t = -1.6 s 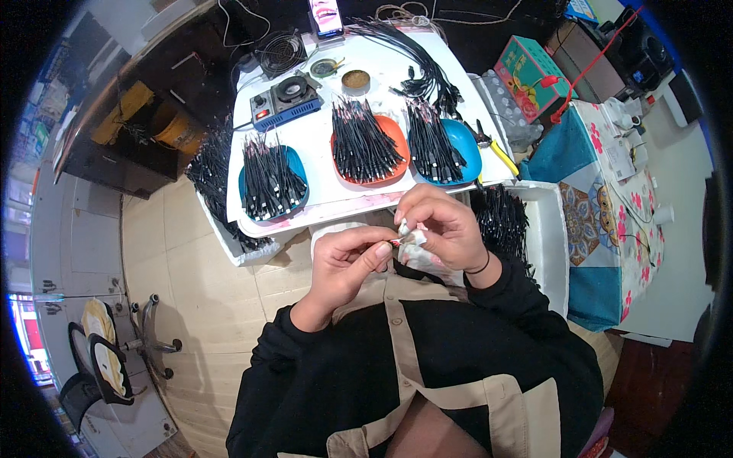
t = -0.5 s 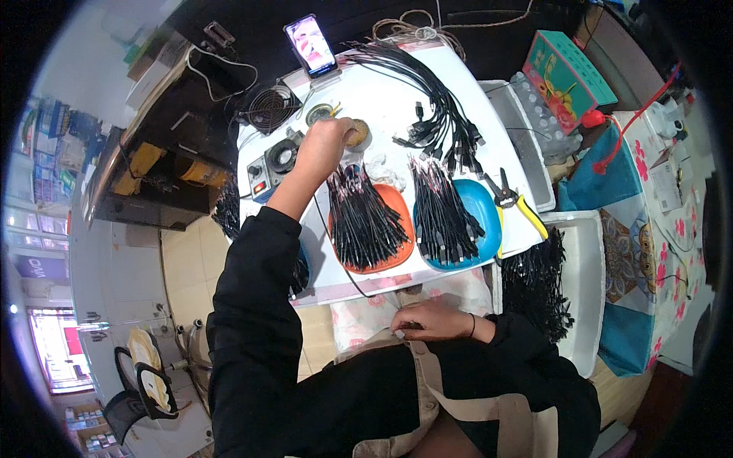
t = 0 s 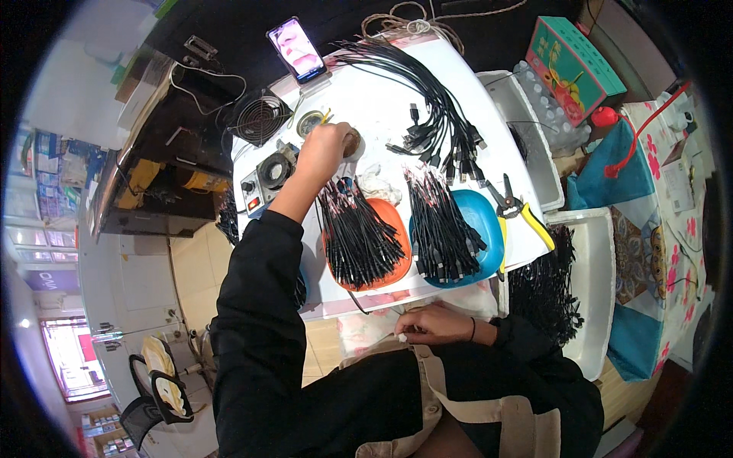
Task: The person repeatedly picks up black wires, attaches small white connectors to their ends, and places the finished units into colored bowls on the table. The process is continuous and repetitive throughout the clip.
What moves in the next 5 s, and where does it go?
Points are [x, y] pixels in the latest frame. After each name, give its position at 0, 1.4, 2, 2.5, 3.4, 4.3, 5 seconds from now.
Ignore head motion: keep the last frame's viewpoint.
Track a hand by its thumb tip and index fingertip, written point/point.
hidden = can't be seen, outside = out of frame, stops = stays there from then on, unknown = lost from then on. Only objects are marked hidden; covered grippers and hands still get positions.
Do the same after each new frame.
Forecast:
black multi-head charging cable: [321, 229] [296, 268] [302, 316] [524, 407] hidden hidden hidden
left hand: [346, 141]/[345, 136] [265, 171]/[267, 171] [258, 225]/[267, 225] [412, 340]/[419, 301] [271, 267]/[264, 267] [272, 267]/[267, 270] [270, 288]/[273, 276]
right hand: [403, 338]/[403, 332] [403, 332]/[402, 327] [396, 334]/[387, 320] [603, 378]/[592, 362] [578, 202]/[575, 182] [332, 34]/[319, 31] [370, 223]/[384, 216]

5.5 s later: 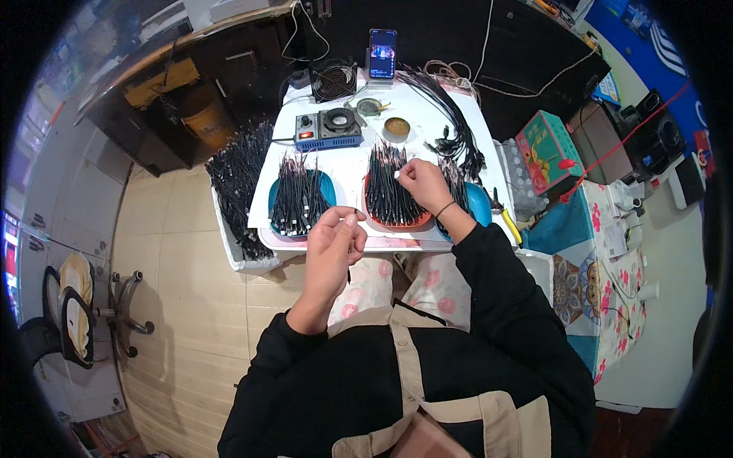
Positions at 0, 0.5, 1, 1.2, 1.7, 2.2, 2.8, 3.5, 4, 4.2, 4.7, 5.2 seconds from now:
short black cable: [349, 243] [355, 250] [381, 256] [388, 259] [392, 246] [396, 257] [399, 271] [401, 272] [399, 273] [398, 276] [413, 268] [408, 259]
short black cable: [403, 192] [413, 175] [391, 256] [399, 257] hidden hidden hidden hidden hidden hidden hidden hidden
left hand: [353, 215]/[361, 217] [356, 215]/[365, 217] [375, 223]/[391, 219] [379, 227]/[394, 227] [389, 233]/[396, 229] [393, 243]/[403, 245] [400, 251]/[413, 262] [400, 256]/[414, 262] [400, 255]/[411, 257] [400, 256]/[409, 263] [409, 273]/[415, 265] [413, 249]/[420, 247]
right hand: [398, 177]/[405, 178] [413, 159]/[415, 159] [394, 235]/[398, 232] [399, 240]/[406, 235] [406, 239]/[407, 229] [412, 248]/[412, 241] [419, 246]/[412, 235] [419, 251]/[413, 242] [420, 251]/[415, 239] [418, 255]/[412, 242] [422, 258]/[414, 252] [469, 196]/[471, 197]

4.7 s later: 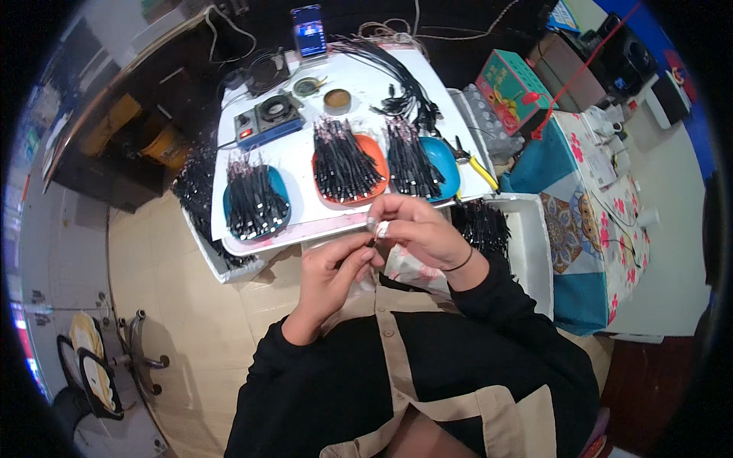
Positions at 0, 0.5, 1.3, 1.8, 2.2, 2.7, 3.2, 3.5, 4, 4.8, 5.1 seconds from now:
short black cable: [373, 244] [370, 234] [382, 222] [376, 233] [377, 240] [391, 234] [367, 220] [358, 214] [367, 182] [372, 219] [395, 256]
short black cable: hidden [426, 173] [387, 231] hidden hidden hidden hidden hidden hidden hidden hidden
long black USB cable: hidden hidden hidden hidden hidden hidden [413, 81] [398, 78] [409, 91] [396, 293] [388, 308]
left hand: [369, 250]/[376, 240] [372, 222]/[381, 218] [376, 195]/[386, 185] [378, 218]/[383, 208] [378, 222]/[388, 217] [388, 235]/[396, 231] [368, 208]/[378, 208] [359, 205]/[368, 207] [363, 172]/[374, 170] [366, 208]/[379, 206] [392, 243]/[397, 236]
right hand: [379, 231]/[370, 227] [430, 151]/[433, 152] [394, 221]/[399, 215] [394, 212]/[390, 201] [403, 209]/[398, 199] [396, 217]/[386, 213] [414, 85]/[419, 90] [401, 86]/[405, 85] [440, 90]/[446, 105] [426, 251]/[421, 231] [409, 239]/[402, 226]

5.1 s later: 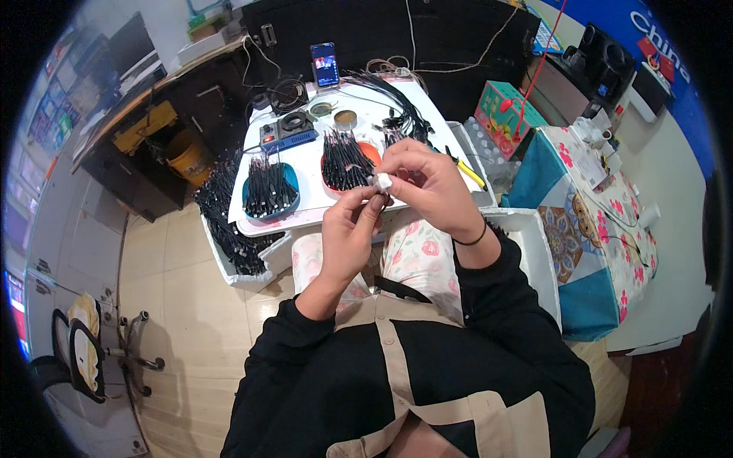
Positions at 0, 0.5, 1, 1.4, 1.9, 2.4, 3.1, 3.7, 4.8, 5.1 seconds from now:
short black cable: [379, 206] [362, 217] [357, 218] [373, 226] [380, 246] [387, 252] [398, 257] [394, 254] [386, 266] [390, 264]
long black USB cable: [373, 258] [365, 251] [362, 273] hidden hidden hidden hidden hidden hidden hidden
left hand: [377, 198]/[382, 195] [358, 203]/[368, 192] [356, 209]/[365, 209] [372, 218]/[376, 218] [380, 225]/[390, 227] [388, 234]/[400, 243] [400, 252]/[409, 254] [396, 249]/[408, 247] [389, 256]/[398, 265] [393, 258]/[402, 267]
right hand: [387, 182]/[381, 174] [377, 219]/[383, 214] [389, 210]/[388, 193] [395, 225]/[398, 214] [399, 227]/[402, 214] [407, 234]/[410, 223] [417, 237]/[405, 232] [406, 235]/[395, 216] [430, 244]/[423, 226] [415, 257]/[412, 241]

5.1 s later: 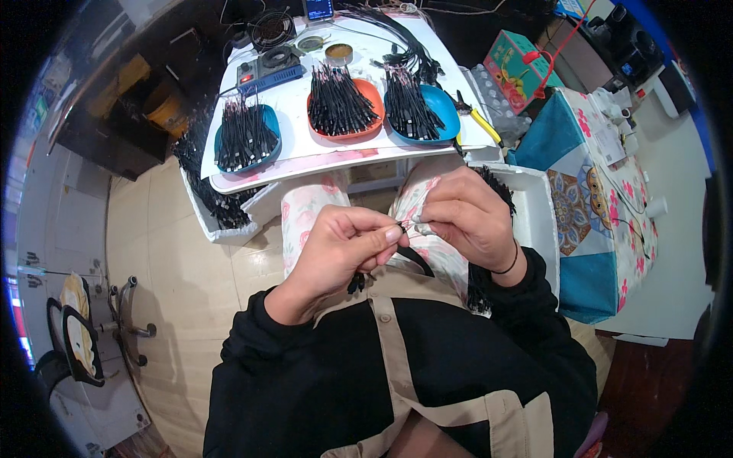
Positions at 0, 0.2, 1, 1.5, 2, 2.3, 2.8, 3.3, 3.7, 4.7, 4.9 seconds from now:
short black cable: [392, 237] [395, 235] [386, 236] [379, 236] [383, 243] [377, 251] [376, 254] [388, 258] [378, 259] stops
left hand: [396, 230]/[406, 240] [401, 231]/[409, 240] [394, 238]/[396, 229] [386, 237]/[394, 234] [385, 250]/[389, 237] [376, 251]/[388, 254] [362, 242]/[377, 234] [378, 245]/[393, 244] [379, 256]/[387, 248] [380, 251]/[389, 244] [379, 250]/[388, 243]
right hand: [424, 230]/[423, 211] [426, 225]/[426, 210] [419, 225]/[422, 213] [419, 232]/[413, 215] [406, 237]/[399, 225] [405, 247]/[395, 228] [432, 204]/[426, 180] [413, 246]/[409, 230] [416, 252]/[406, 244] [419, 255]/[407, 247] [409, 244]/[406, 233]

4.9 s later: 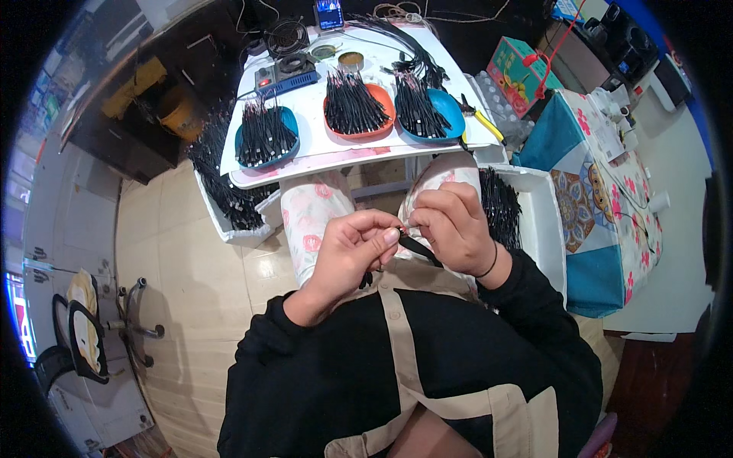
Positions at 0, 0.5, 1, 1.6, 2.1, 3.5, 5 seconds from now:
short black cable: [391, 237] [370, 174] [374, 131] [369, 104] [316, 98] [263, 117] [429, 115]
left hand: [395, 232]/[402, 226] [374, 179]/[376, 174] [369, 133]/[378, 128] [369, 101]/[375, 99] [349, 57]/[351, 54] [280, 69]/[281, 65] [444, 81]/[447, 75]
right hand: [422, 226]/[419, 214] [406, 172]/[402, 152] [399, 129]/[394, 116] [400, 104]/[393, 95] [372, 184]/[362, 184] [375, 199]/[371, 199] [408, 170]/[402, 144]

